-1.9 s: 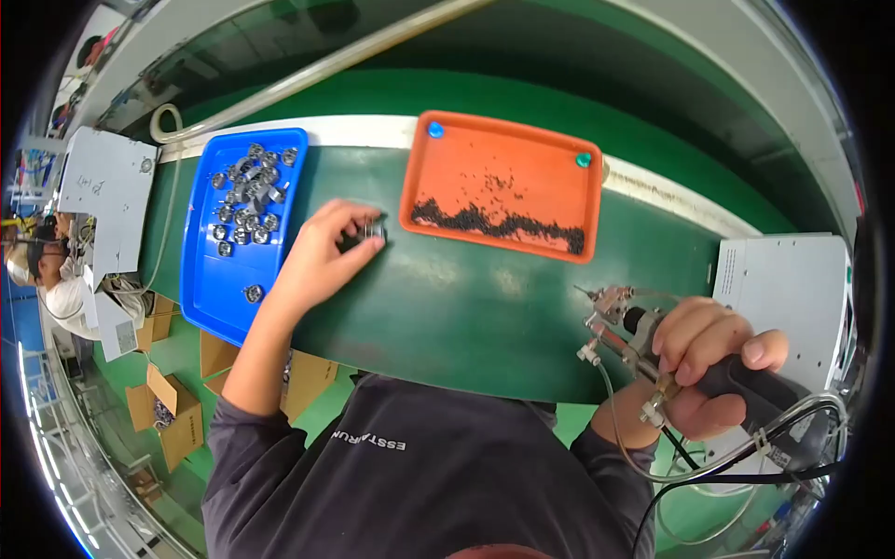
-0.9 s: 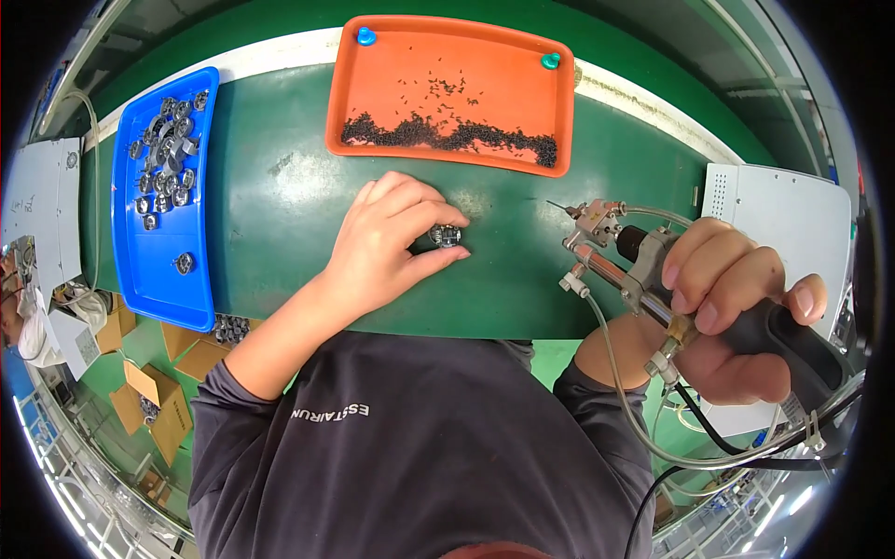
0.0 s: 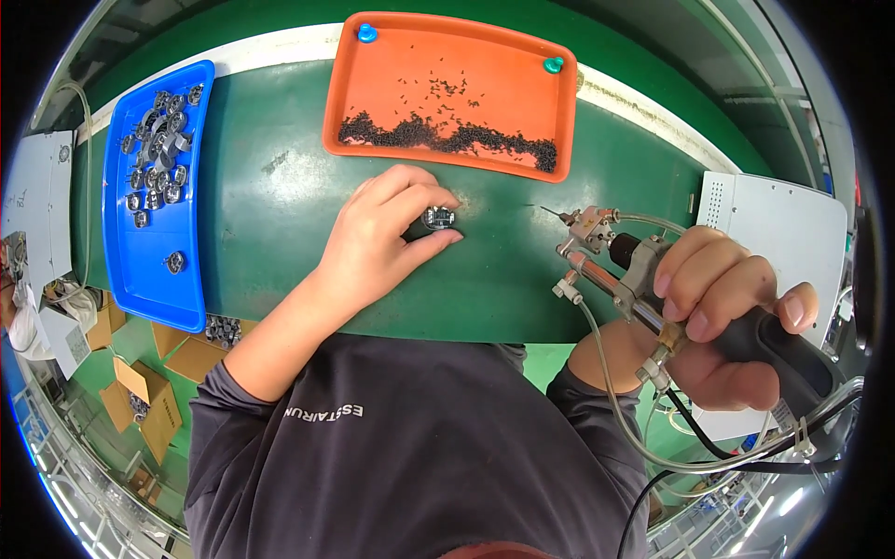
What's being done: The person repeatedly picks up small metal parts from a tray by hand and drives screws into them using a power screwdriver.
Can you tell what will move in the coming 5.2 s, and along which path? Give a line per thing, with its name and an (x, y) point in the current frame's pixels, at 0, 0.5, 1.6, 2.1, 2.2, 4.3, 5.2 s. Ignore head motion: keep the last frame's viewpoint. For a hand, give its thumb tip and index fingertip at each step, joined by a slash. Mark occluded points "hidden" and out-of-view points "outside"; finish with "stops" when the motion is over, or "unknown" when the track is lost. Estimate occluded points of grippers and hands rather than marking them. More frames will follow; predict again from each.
power screwdriver: (696, 299) (692, 297) (688, 292) (693, 316) (693, 318) (674, 309) (716, 329)
small round metal part: (439, 218) (445, 224) (441, 223) (486, 236) (494, 236) (516, 232) (517, 228)
left hand: (451, 239)/(447, 208) (442, 221)/(439, 201) (434, 222)/(430, 214) (472, 255)/(478, 240) (481, 257)/(489, 242) (499, 249)/(514, 230) (498, 246)/(509, 232)
right hand: (754, 435)/(797, 313) (751, 433)/(794, 310) (750, 434)/(795, 300) (753, 468)/(787, 361) (752, 469)/(786, 363) (737, 463)/(764, 355) (780, 453)/(820, 363)

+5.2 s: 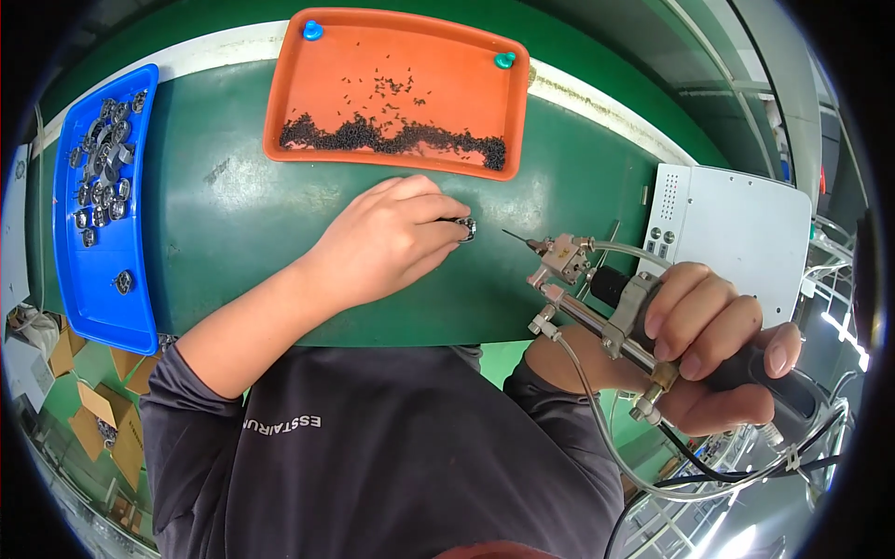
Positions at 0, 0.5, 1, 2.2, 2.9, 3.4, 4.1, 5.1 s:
power screwdriver: (678, 326) (633, 321) (625, 321) (623, 310) (636, 323) (696, 374) (772, 286) (802, 317)
small round metal part: (464, 228) (463, 227) (463, 228) (466, 230) (475, 230) (114, 265) hidden (106, 281)
left hand: (445, 248)/(456, 233) (445, 246)/(458, 229) (445, 247)/(459, 229) (444, 248)/(460, 232) (442, 246)/(452, 234) (140, 250)/(128, 247) (110, 225)/(105, 225) (721, 341)/(757, 318)
right hand: (754, 441)/(791, 355) (720, 456)/(741, 367) (709, 460)/(730, 367) (715, 477)/(735, 365) (682, 413)/(690, 327) (722, 458)/(761, 351) (822, 345)/(819, 146) unknown

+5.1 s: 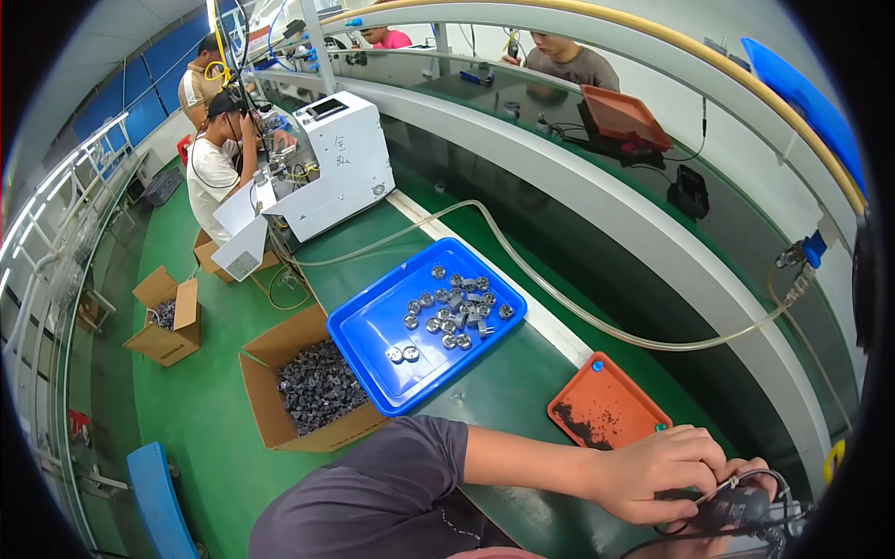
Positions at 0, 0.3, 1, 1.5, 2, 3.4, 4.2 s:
power screwdriver: (720, 506) (704, 520) (699, 526) (700, 520) hidden (691, 524) (679, 531)
left hand: (685, 510)/(697, 500) (668, 545)/(673, 540) (651, 555)/outside (657, 554)/(669, 555) (695, 536)/(717, 515) (648, 530)/(654, 524) (523, 335)/(531, 335)
right hand: (710, 549)/(767, 484) (723, 536)/(797, 488) unknown

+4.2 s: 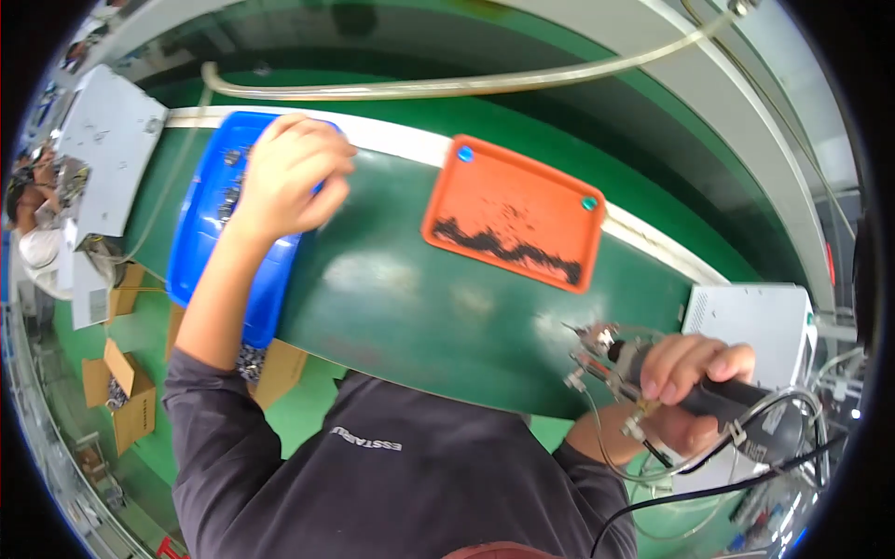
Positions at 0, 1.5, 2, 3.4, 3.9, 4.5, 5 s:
power screwdriver: (685, 384) (680, 376) (658, 367) (664, 377) (642, 372) (668, 379) (667, 378)
left hand: (333, 169)/(343, 164) (511, 329)/(521, 324) (513, 334)/(523, 325) (516, 336)/(525, 326) (520, 334)/(530, 323) (512, 259)/(520, 248) (517, 338)/(529, 327)
right hand: (688, 438)/(720, 363) (736, 446)/(746, 385) (705, 439)/(712, 377) (721, 451)/(729, 387) (707, 449)/(703, 386) (722, 469)/(735, 404) (733, 461)/(731, 394)

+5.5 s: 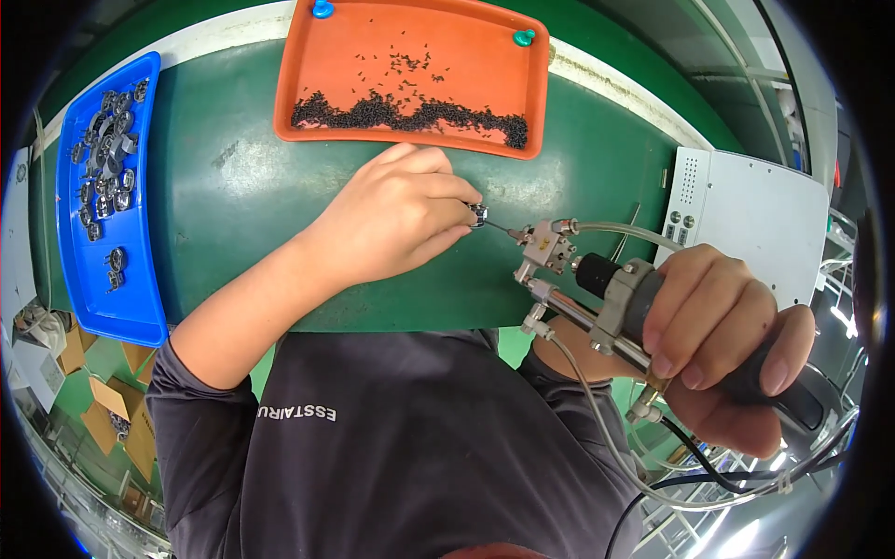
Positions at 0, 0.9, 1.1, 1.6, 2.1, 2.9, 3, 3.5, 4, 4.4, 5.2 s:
power screwdriver: (671, 319) (685, 354) (709, 376) (714, 336) (726, 332) (672, 249) (671, 245) (699, 252) (759, 452) (746, 406) (664, 179)
small round metal part: (477, 214) (482, 218) (460, 207) (112, 209) hidden hidden hidden hidden hidden hidden hidden
left hand: (457, 230)/(464, 217) (457, 234)/(453, 226) (440, 221)/(442, 210) (132, 215)/(120, 207) (238, 246)/(219, 220) (307, 256)/(291, 225) (307, 256)/(291, 224) (295, 253)/(285, 230) (303, 275)/(303, 242) (308, 265)/(303, 241) (319, 245)/(316, 222)
right hand: (756, 473)/(779, 384) (666, 444)/(697, 348) (736, 435)/(749, 373) (732, 399)/(766, 339) (725, 347)/(750, 294) (665, 229)/(671, 189) (661, 227)/(667, 188) (688, 236)/(699, 190) (773, 488)/(824, 422) (782, 472)/(826, 419) (648, 236)/(654, 142)

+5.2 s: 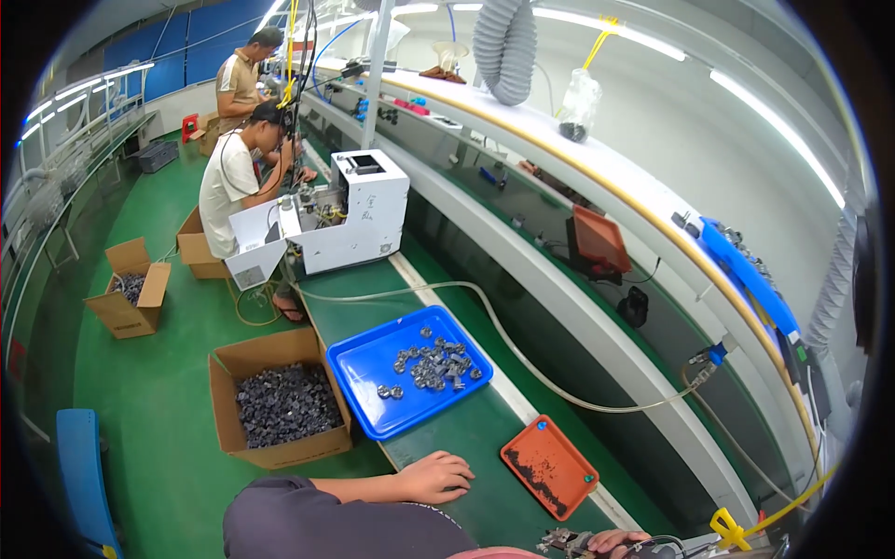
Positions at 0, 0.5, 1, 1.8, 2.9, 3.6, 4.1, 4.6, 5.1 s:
power screwdriver: (615, 549) (625, 545) (621, 548) (612, 555) outside outside (613, 541) (627, 508) (631, 511)
left hand: (462, 493)/(467, 486) (429, 486)/(429, 488) (433, 492)/(425, 491) (453, 503)/(468, 499) (428, 503)/(433, 502) (451, 416)/(458, 423) (470, 400)/(488, 373) (460, 396)/(486, 382) (475, 321)/(477, 302)
right hand: outside/(619, 534) (601, 545)/(623, 517) (617, 515)/(633, 495) (588, 555)/(604, 546) (592, 553)/(602, 538) (595, 557)/(614, 545) (599, 542)/(618, 534) (625, 518)/(641, 505) (627, 518)/(645, 510)

